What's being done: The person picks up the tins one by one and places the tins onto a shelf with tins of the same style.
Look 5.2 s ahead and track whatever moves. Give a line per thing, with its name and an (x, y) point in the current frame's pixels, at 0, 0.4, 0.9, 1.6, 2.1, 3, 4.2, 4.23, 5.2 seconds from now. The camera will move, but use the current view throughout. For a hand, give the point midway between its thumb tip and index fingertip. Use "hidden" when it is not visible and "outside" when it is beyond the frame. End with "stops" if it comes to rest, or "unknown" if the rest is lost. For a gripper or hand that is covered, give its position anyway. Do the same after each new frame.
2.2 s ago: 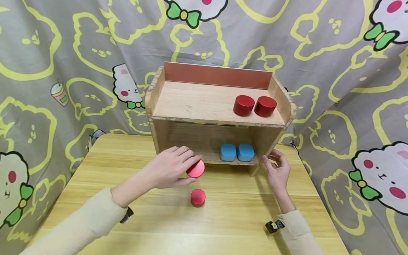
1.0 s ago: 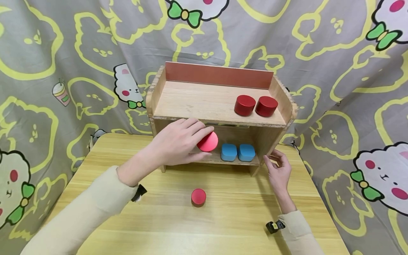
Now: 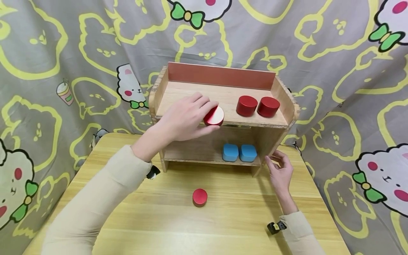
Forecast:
round red tin: (214, 117) (217, 111) (221, 110) (224, 108) stops
left hand: (218, 116) (221, 111) (225, 109) (227, 107) (229, 104) (231, 102) (207, 127) (207, 128) (204, 171)

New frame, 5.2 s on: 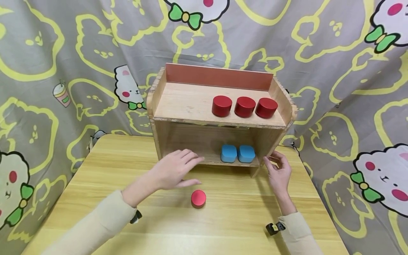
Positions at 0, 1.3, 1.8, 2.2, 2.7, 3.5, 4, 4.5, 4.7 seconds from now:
left hand: (203, 173) (201, 200) (201, 201) (201, 200) (201, 200) (201, 201) stops

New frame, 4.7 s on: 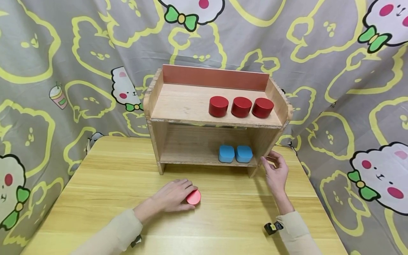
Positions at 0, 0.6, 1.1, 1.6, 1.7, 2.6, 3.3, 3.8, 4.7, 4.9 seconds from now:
round red tin: (193, 198) (193, 195) (193, 192) (192, 186) (192, 184) (190, 172) (189, 160) (191, 146) (192, 122) (192, 119)
left hand: (196, 200) (195, 198) (195, 195) (195, 188) (194, 187) (192, 175) (191, 162) (194, 146) (195, 123) (195, 119)

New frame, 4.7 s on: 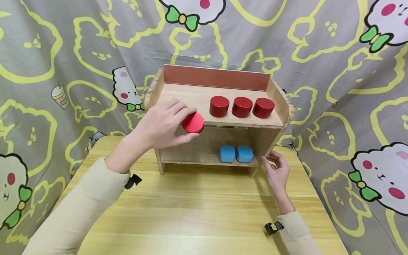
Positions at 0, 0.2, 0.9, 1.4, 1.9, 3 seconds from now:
round red tin: (193, 123) (193, 119) (193, 113) (194, 111) (195, 109) (196, 106)
left hand: (196, 123) (196, 119) (195, 112) (197, 110) (199, 109) (199, 103)

